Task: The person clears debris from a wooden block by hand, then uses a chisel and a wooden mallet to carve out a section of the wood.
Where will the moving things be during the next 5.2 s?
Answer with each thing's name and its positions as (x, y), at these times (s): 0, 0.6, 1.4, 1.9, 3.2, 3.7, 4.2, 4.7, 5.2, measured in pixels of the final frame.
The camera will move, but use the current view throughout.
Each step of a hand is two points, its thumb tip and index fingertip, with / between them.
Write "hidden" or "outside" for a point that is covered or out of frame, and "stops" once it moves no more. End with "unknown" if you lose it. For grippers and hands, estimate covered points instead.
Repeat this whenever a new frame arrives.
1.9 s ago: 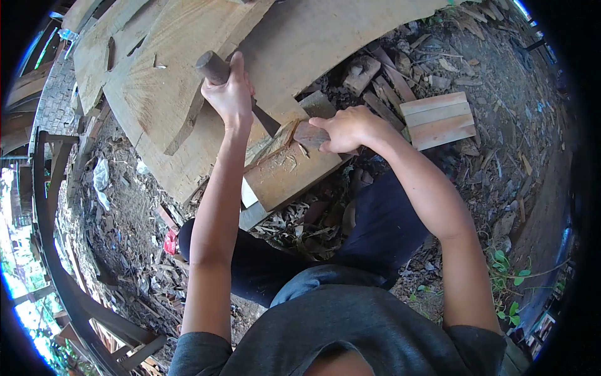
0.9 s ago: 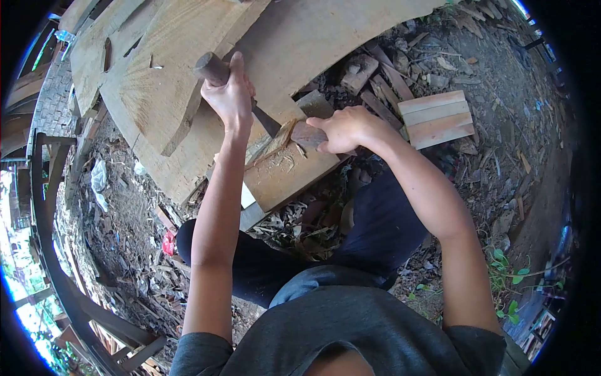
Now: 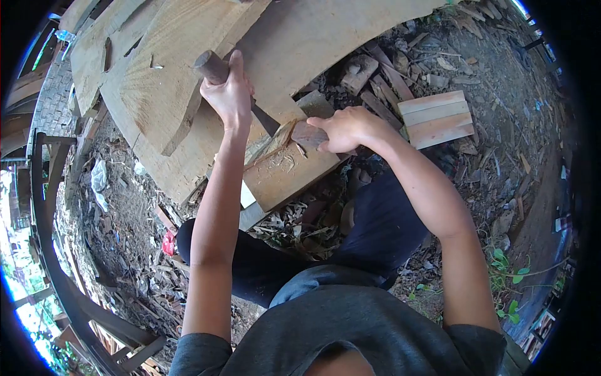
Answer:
wood-handled chisel: (239, 95) (249, 109) (239, 104) (221, 122) (234, 104) (239, 102) (244, 104) (244, 109) (240, 116)
dark wooden block mallet: (319, 137) (182, 50) (263, 56) (302, 131) (305, 129) (295, 73) (220, 37) (202, 67) (207, 83)
left hand: (239, 53)/(235, 72) (254, 72)/(252, 78) (237, 72)/(235, 82) (192, 101)/(194, 111) (229, 64)/(224, 83) (247, 64)/(242, 79) (252, 76)/(246, 75) (250, 76)/(246, 77) (245, 79)/(239, 83)
right hand: (326, 148)/(315, 120) (199, 87)/(197, 16) (261, 78)/(266, 34) (304, 145)/(299, 112) (304, 141)/(299, 110) (291, 86)/(296, 50) (203, 72)/(191, 3) (200, 80)/(187, 30) (208, 82)/(196, 30)

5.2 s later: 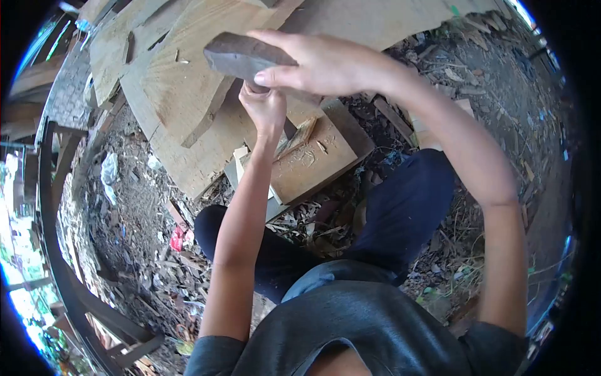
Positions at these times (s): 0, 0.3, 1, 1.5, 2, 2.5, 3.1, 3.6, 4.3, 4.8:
wood-handled chisel: (271, 105) (267, 100) (265, 98) (236, 136) (268, 93) (273, 83) (277, 86) (286, 89) (259, 106) (251, 113)
dark wooden block mallet: (258, 64) (314, 83) (326, 124) (327, 125) (329, 124) (328, 123) (334, 111) (270, 28) (318, 101) (322, 120)
left hand: (279, 72)/(273, 76) (273, 66)/(264, 74) (271, 67)/(263, 75) (208, 116)/(211, 127) (268, 52)/(262, 65) (274, 45)/(267, 56) (285, 53)/(276, 60) (300, 64)/(292, 66) (253, 75)/(248, 86) (226, 85)/(233, 105)
right hand: (262, 62)/(251, 19) (312, 94)/(319, 64) (329, 137)/(323, 106) (327, 138)/(324, 107) (330, 136)/(328, 107) (331, 135)/(327, 106) (335, 119)/(336, 90) (288, 60)/(289, 10) (318, 114)/(322, 79) (325, 134)/(324, 103)

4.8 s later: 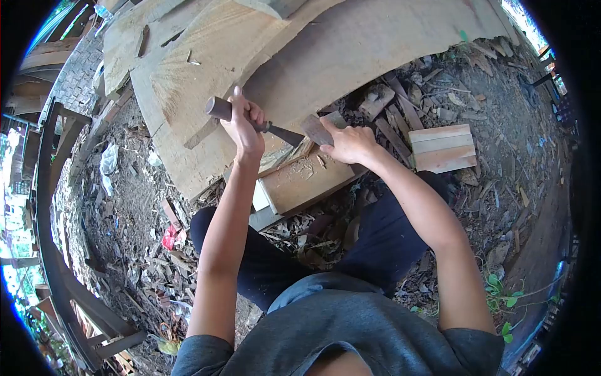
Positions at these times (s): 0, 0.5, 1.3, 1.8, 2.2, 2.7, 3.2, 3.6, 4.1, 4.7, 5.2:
wood-handled chisel: (256, 122) (249, 125) (287, 99) (293, 101) (296, 114) (251, 125) (266, 105) (279, 98) (288, 95) (292, 98) (296, 111)
dark wooden block mallet: (324, 135) (326, 135) (340, 128) (346, 39) (293, 79) (329, 143) (329, 143) (334, 144) (345, 129) (297, 28) (290, 75)
left hand: (236, 92)/(240, 112) (210, 90)/(226, 113) (292, 61)/(285, 79) (305, 81)/(299, 87) (314, 90)/(308, 90) (232, 100)/(231, 111) (265, 75)/(261, 89) (285, 65)/(279, 74) (297, 69)/(290, 75) (306, 79)/(298, 83) (313, 83)/(308, 82)
right hand: (325, 149)/(327, 119) (326, 149)/(327, 118) (340, 140)/(342, 112) (317, 43)/outside (304, 95)/(303, 47) (333, 153)/(333, 126) (333, 155)/(333, 127) (338, 156)/(337, 128) (350, 136)/(352, 111) (299, 58)/(297, 7) (303, 90)/(296, 41)

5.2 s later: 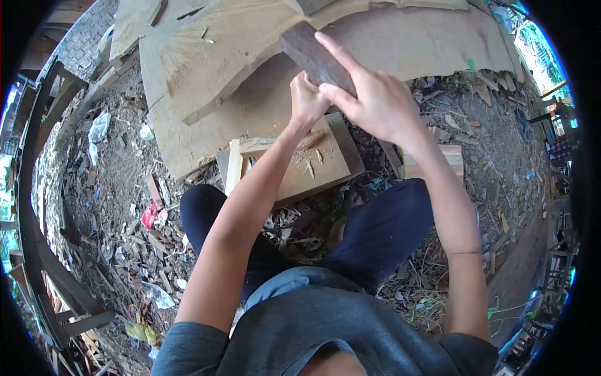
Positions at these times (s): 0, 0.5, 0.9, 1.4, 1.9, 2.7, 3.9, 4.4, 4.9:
wood-handled chisel: (309, 102) (262, 106) (265, 110) (235, 110) (252, 108) (260, 107) (263, 102) (263, 103) (260, 115)
dark wooden block mallet: (320, 64) (332, 137) (332, 137) (333, 138) (333, 138) (301, 44) (255, 35) (261, 61) (254, 83)
left hand: (331, 78)/(326, 77) (254, 79)/(247, 86) (261, 82)/(255, 95) (224, 77)/(222, 95) (262, 78)/(254, 91) (278, 90)/(271, 93) (281, 92)/(276, 87) (281, 87)/(274, 87) (282, 94)/(274, 87)
right hand: (331, 79)/(332, 35) (335, 149)/(332, 120) (336, 150)/(333, 121) (338, 155)/(339, 121) (339, 154)/(339, 121) (307, 79)/(327, 2) (255, 81)/(246, 11) (277, 78)/(276, 9) (279, 112)/(269, 52)

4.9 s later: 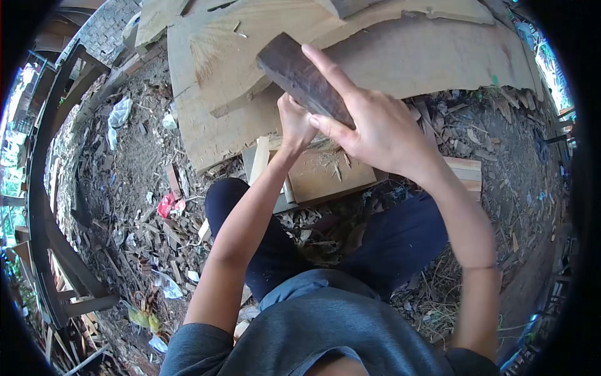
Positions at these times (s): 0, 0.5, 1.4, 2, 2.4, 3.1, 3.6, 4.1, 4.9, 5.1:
wood-handled chisel: (299, 115) (303, 104) (302, 106) (300, 107) (252, 125) (311, 95) (314, 94) (321, 97) (318, 109) (324, 102)
dark wooden block mallet: (308, 83) (347, 93) (338, 175) (350, 141) (351, 146) (351, 143) (351, 143) (442, 60) (349, 86) (412, 69)
left hand: (323, 96)/(315, 88) (323, 98)/(316, 91) (322, 93)/(312, 96) (318, 93)/(309, 95) (231, 94)/(230, 107) (327, 67)/(319, 76) (330, 67)/(322, 77) (338, 83)/(327, 88) (342, 89)/(334, 89) (340, 96)/(334, 93)
right hand: (329, 116)/(323, 54) (347, 117)/(356, 76) (345, 161)/(335, 157) (357, 157)/(363, 126) (358, 170)/(355, 128) (356, 166)/(353, 124) (356, 166)/(354, 124) (399, 47)/(427, 2) (364, 96)/(375, 35) (362, 80)/(373, 12)

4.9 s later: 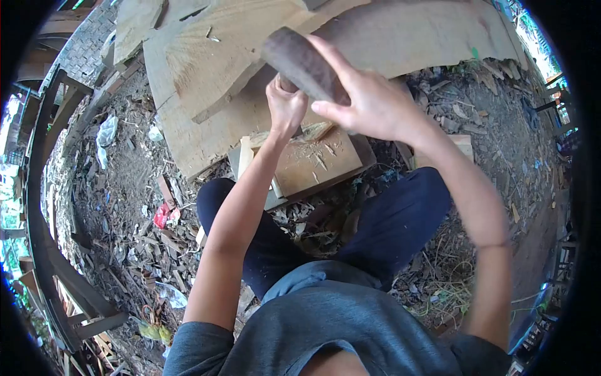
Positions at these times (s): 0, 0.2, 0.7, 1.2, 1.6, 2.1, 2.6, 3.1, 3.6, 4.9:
wood-handled chisel: (290, 101) (296, 93) (291, 110) (240, 124) (261, 107) (265, 99) (266, 101) (269, 111) (270, 113) (275, 113)
dark wooden block mallet: (307, 71) (365, 43) (334, 120) (330, 132) (330, 131) (329, 131) (334, 120) (246, 52) (250, 66) (291, 79)
left hand: (312, 77)/(303, 78) (311, 85)/(306, 83) (309, 96)/(303, 101) (221, 93)/(219, 109) (260, 76)/(251, 91) (276, 73)/(270, 85) (278, 77)/(270, 83) (282, 87)/(272, 82) (286, 90)/(278, 85) (294, 96)/(284, 88)
right hand: (324, 78)/(329, 18) (318, 63)/outside (335, 135)/(341, 98) (336, 150)/(337, 115) (335, 152)/(336, 115) (336, 151)/(335, 114) (334, 131)/(340, 98) (258, 82)/(249, 20) (271, 103)/(266, 39) (303, 113)/(296, 50)

